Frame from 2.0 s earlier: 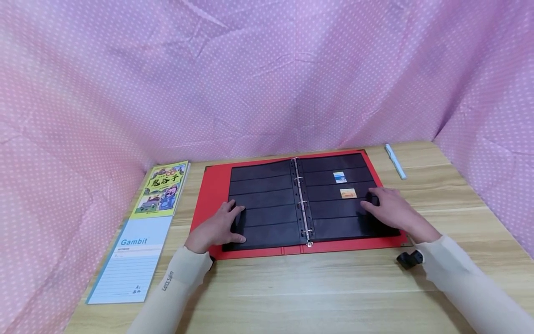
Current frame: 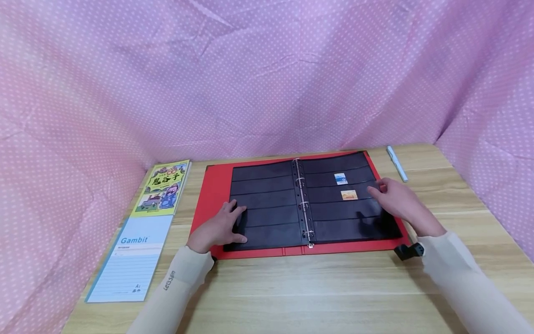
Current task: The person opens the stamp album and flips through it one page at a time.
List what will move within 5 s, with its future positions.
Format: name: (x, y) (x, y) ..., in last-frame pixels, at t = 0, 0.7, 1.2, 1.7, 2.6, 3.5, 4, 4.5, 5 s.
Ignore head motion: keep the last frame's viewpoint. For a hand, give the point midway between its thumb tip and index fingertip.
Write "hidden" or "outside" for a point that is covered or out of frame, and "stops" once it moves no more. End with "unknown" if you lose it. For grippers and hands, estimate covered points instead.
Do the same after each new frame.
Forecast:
black album page with blue and orange stamps: (344, 197) (337, 196) (331, 186) (315, 174) (275, 183) (277, 197) (277, 197) (276, 197) (273, 197)
right hand: (373, 186) (353, 186) (350, 171) (339, 170) (303, 217) (303, 220) (307, 214) (301, 213) (292, 215)

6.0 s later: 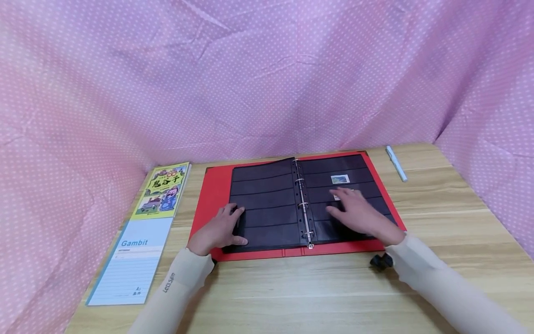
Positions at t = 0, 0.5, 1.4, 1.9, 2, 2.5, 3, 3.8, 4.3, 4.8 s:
black album page with gray and yellow stamps: (344, 193) (344, 193) (342, 195) (325, 197) (322, 196) (285, 174) (270, 190) (276, 199) stops
left hand: (243, 227) (243, 228) (243, 229) (243, 229) (243, 229) (243, 228) (226, 197) (245, 218) stops
right hand: (329, 200) (369, 203) (363, 192) (335, 194) (332, 189) (296, 207) (298, 227) (297, 233) (304, 216) (303, 217)

